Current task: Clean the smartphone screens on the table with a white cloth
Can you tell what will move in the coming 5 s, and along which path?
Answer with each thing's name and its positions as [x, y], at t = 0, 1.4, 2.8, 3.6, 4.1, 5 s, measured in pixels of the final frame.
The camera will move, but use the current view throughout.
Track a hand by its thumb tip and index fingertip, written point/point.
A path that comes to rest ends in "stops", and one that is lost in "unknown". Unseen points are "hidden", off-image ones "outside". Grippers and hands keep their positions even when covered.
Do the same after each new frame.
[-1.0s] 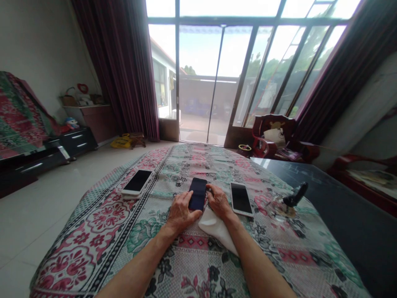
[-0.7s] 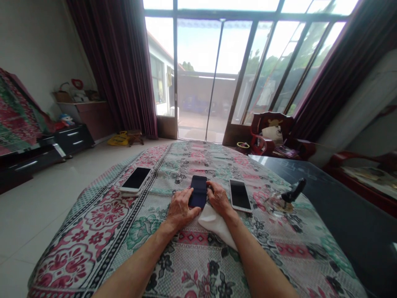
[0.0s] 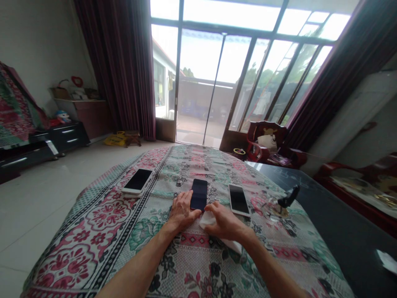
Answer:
dark blue smartphone: [199, 195] [199, 196] [202, 202] [203, 204] [204, 203] [205, 201]
white cloth: [212, 223] [216, 211] [208, 200] [207, 203] [209, 204] [213, 202]
left hand: [198, 211]/[193, 191] [194, 180]/[196, 180] [192, 186]/[196, 183] stops
right hand: [208, 227]/[204, 213] [208, 192]/[207, 192] [198, 183]/[199, 186] [197, 183]/[197, 185] [201, 184]/[201, 186] [206, 182]/[207, 185]

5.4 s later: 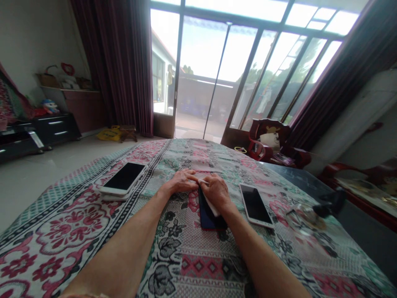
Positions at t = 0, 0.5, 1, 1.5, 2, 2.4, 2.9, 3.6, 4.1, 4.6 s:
dark blue smartphone: [210, 209] [210, 210] [210, 206] [211, 206] [212, 204] stops
white cloth: [212, 205] [210, 206] [218, 205] [218, 206] [217, 203] [217, 203] [216, 205] [221, 208] stops
right hand: [202, 181]/[203, 185] [201, 181]/[202, 185] [214, 180]/[213, 178] [212, 182]/[210, 181] [211, 180]/[210, 179] [211, 181]/[209, 180] [209, 182]/[206, 182] [213, 184]/[211, 185] [214, 184]/[212, 185] [218, 185]/[215, 185]

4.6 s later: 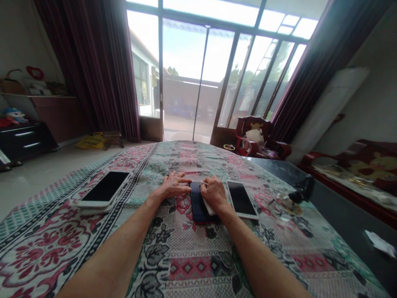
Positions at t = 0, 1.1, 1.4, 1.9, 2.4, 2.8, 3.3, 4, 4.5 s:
dark blue smartphone: [202, 201] [199, 202] [197, 202] [198, 188] [197, 188] [199, 199] [199, 197] [200, 200] [203, 201]
white cloth: [209, 207] [209, 219] [205, 222] [199, 230] [202, 231] [209, 229] [213, 240] [216, 238] [227, 235]
right hand: [205, 184]/[203, 185] [203, 189]/[202, 193] [198, 193]/[196, 196] [193, 199]/[192, 202] [197, 199]/[196, 202] [202, 198]/[200, 202] [200, 205]/[198, 204] [205, 204]/[202, 205] [216, 204]/[214, 207]

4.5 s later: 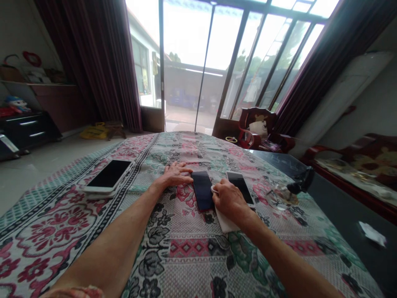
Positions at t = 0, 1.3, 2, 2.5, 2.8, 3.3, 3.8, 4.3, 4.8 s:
white cloth: [225, 221] [222, 224] [221, 228] [234, 232] [216, 238] [236, 231] [229, 223] [221, 230] [227, 222]
right hand: [215, 193]/[214, 196] [210, 196]/[211, 201] [206, 199]/[207, 205] [215, 201]/[214, 204] [203, 204]/[202, 209] [218, 199]/[217, 203] [214, 193]/[214, 198] [208, 197]/[206, 202] [216, 190]/[215, 194]

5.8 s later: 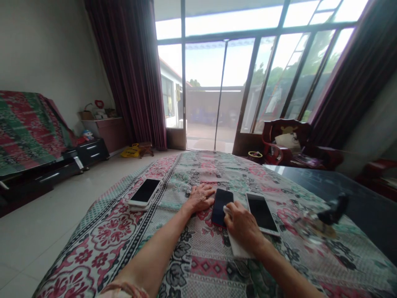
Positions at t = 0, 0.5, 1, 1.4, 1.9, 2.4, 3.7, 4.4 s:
white cloth: [238, 246] [234, 242] [234, 242] [234, 243] [236, 243] [235, 244] [240, 249] [229, 210]
left hand: [214, 200]/[217, 193] [215, 198]/[215, 195] [212, 199]/[213, 195] [213, 202]/[216, 197] [212, 204]/[217, 201] stops
right hand: [229, 212]/[227, 213] [229, 212]/[227, 212] [230, 213]/[227, 211] [230, 212]/[227, 212] [229, 212]/[225, 210] [227, 212]/[224, 211] [223, 220]/[218, 219] [221, 193]/[220, 196]

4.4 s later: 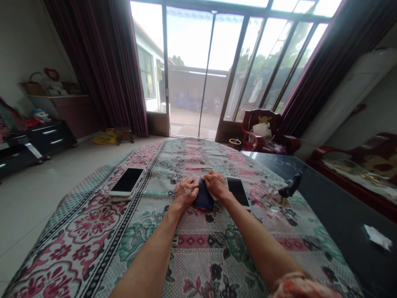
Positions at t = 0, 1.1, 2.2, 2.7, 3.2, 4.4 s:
white cloth: [212, 193] [209, 197] [212, 228] [199, 203] [207, 211] [202, 205]
right hand: [205, 178]/[204, 181] [202, 180]/[201, 182] [197, 203]/[194, 204] [201, 206]/[196, 204] [209, 215]/[204, 211] [204, 209]/[201, 207]

